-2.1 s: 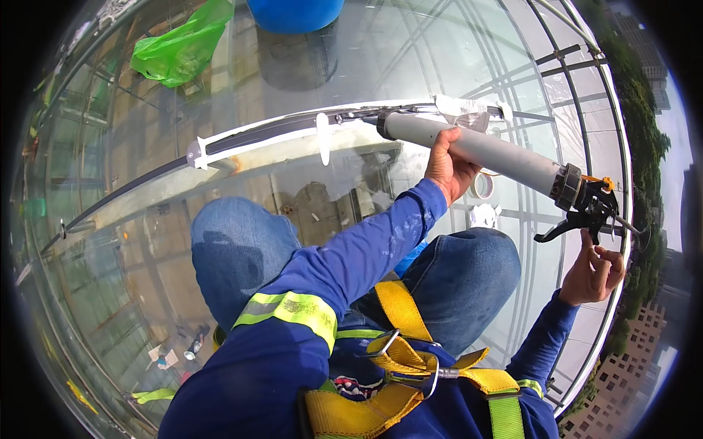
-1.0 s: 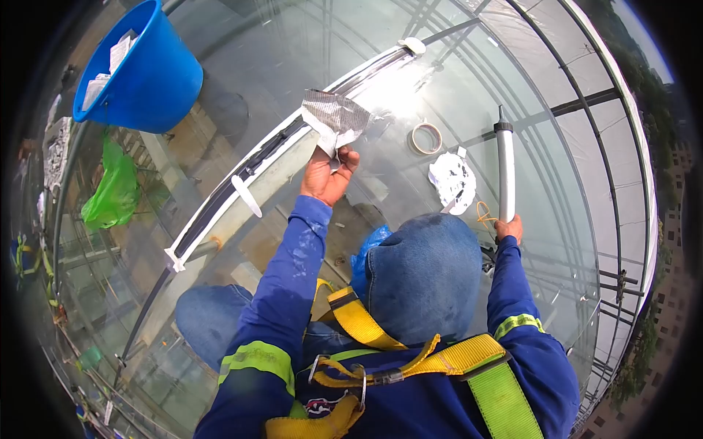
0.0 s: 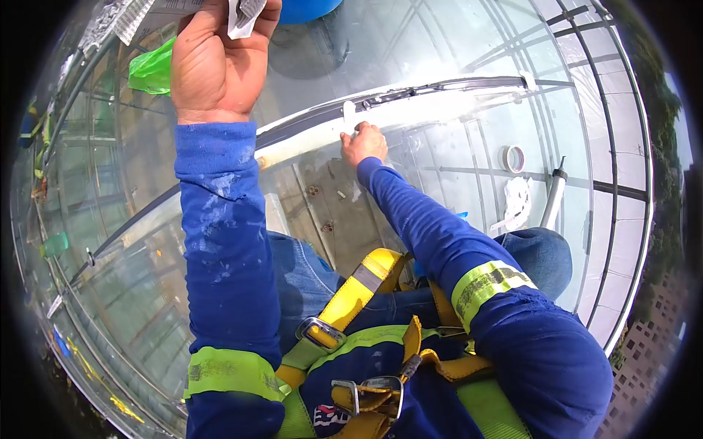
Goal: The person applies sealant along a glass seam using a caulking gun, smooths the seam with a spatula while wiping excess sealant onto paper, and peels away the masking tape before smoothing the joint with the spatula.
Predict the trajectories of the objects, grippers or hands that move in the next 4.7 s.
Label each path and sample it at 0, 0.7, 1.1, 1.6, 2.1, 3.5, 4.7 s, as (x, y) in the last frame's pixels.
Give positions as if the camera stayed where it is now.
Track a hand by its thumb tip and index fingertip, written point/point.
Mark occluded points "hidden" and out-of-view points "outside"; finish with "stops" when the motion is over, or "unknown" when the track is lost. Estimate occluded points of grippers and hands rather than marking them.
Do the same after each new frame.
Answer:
printed paper sheet: (198, 11) (173, 10) outside outside outside hidden (141, 48)
flat metal spatula: (349, 119) (366, 112) (396, 102) (440, 92) (480, 89) (525, 87) (485, 90)
left hand: (161, 16)/outside (184, 13)/outside outside outside outside unknown
right hand: (344, 135)/(361, 132) (368, 120)/(373, 123) (402, 111)/(406, 114) (445, 100)/(449, 103) (484, 95)/(488, 99) (526, 95)/(528, 89) (486, 98)/(488, 92)

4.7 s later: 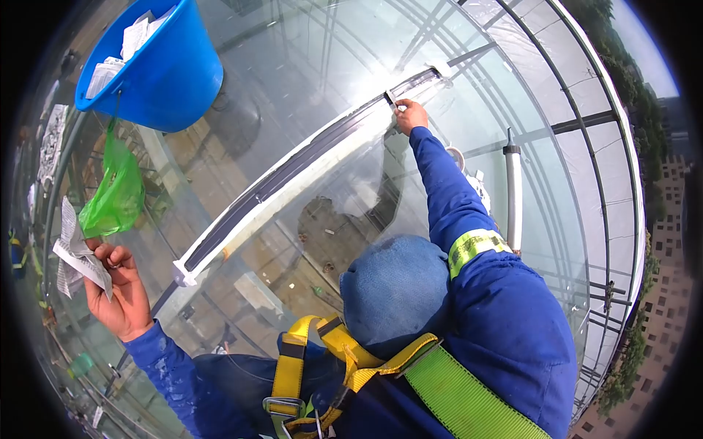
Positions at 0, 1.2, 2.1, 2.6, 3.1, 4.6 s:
printed paper sheet: (77, 255) (118, 261) (88, 262) (91, 243) (94, 235) (111, 176)
flat metal spatula: (394, 103) (161, 212) (122, 248) (122, 243) (130, 243) (222, 107)
left hand: (86, 270)/(84, 240) (120, 263)/(117, 244) (103, 262)/(99, 251) (107, 247)/(107, 238) (102, 227)/(107, 223) (108, 189)/(104, 182)
right hand: (396, 111)/(397, 104) (167, 216)/(167, 208) (131, 251)/(129, 248) (126, 245)/(129, 239) (134, 243)/(136, 230) (240, 116)/(245, 111)

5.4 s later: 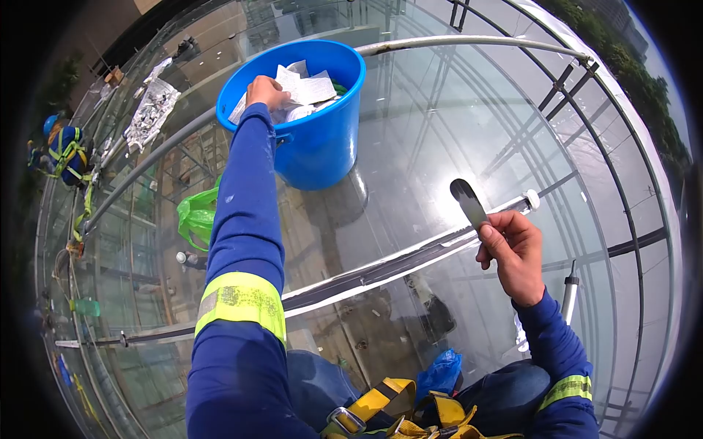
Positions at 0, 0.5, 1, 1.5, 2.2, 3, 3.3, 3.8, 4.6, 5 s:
flat metal spatula: (473, 211) (490, 218) (286, 254) (281, 275) (278, 289) (248, 273) (242, 273) (233, 262) (230, 299) (220, 306)
printed paper sheet: (264, 101) (299, 64) (269, 188) (233, 230) (257, 217) (229, 223) (238, 230) (219, 226) (200, 223) (187, 220)
left hand: (288, 98)/(279, 93) (257, 84)/(260, 73) (177, 292)/(213, 252) (217, 284)/(220, 264) (250, 264)/(247, 246) (228, 260)/(231, 246) (240, 297)/(241, 271) (203, 260)/(206, 247) (185, 260)/(187, 245) (169, 262)/(167, 246)
right hand: (487, 228)/(484, 225) (492, 237)/(489, 232) (304, 278)/(305, 257) (257, 300)/(256, 285) (278, 296)/(293, 286) (260, 286)/(274, 288) (257, 286)/(272, 296) (251, 286)/(254, 281) (254, 314)/(250, 301) (242, 322)/(234, 311)

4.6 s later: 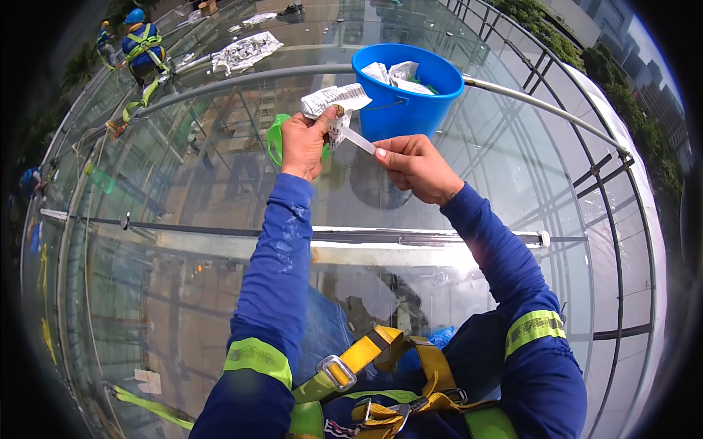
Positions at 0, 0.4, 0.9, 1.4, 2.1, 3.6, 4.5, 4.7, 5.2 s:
flat metal spatula: (361, 142) (365, 132) (329, 246) (316, 249) (314, 249) (327, 242) (351, 241) (359, 240) (380, 242)
left hand: (334, 108)/(336, 104) (321, 103)/(323, 96) (251, 113)/(245, 101) (249, 128)/(242, 121) (252, 128)/(247, 118) (264, 124)/(256, 109) (297, 115)/(294, 101) (310, 112)/(307, 100) (340, 110)/(338, 103)
right hand: (379, 154)/(368, 154) (380, 144)/(365, 146) (328, 244)/(330, 244) (317, 248)/(321, 250) (314, 247)/(319, 249) (327, 246)/(332, 247) (352, 246)/(359, 248) (361, 246)/(368, 247) (381, 248)/(390, 249)

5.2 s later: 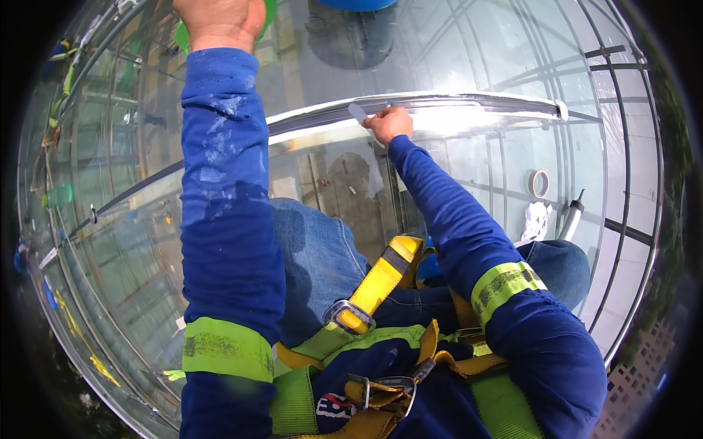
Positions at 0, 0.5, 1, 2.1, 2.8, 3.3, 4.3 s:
flat metal spatula: (361, 116) (379, 114) (400, 110) (444, 107) (470, 106) (486, 107) (523, 111)
printed paper sheet: hidden hidden outside outside (390, 8) (406, 32) (411, 43)
left hand: outside outside outside outside (392, 14)/(391, 11) (410, 32)/(396, 37) (416, 43)/(389, 39)
right hand: (364, 124)/(377, 122) (382, 121)/(395, 121) (405, 119)/(416, 118) (447, 115)/(457, 117) (474, 114)/(483, 117) (490, 116)/(498, 118) (527, 119)/(532, 123)

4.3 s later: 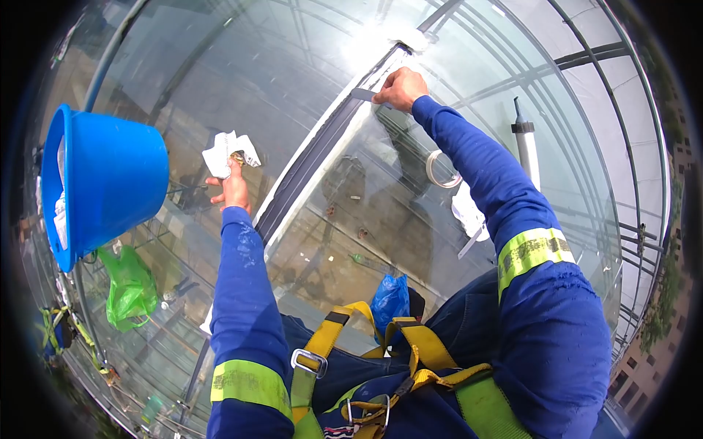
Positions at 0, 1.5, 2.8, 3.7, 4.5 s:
flat metal spatula: (367, 95) (410, 53) (409, 45) (379, 148) outside
printed paper sheet: (231, 153) hidden (233, 154) (168, 209) (252, 424)
right hand: (377, 100)/(388, 95) (417, 59)/(422, 56) (418, 58)/(420, 59) (390, 168)/(390, 155) outside

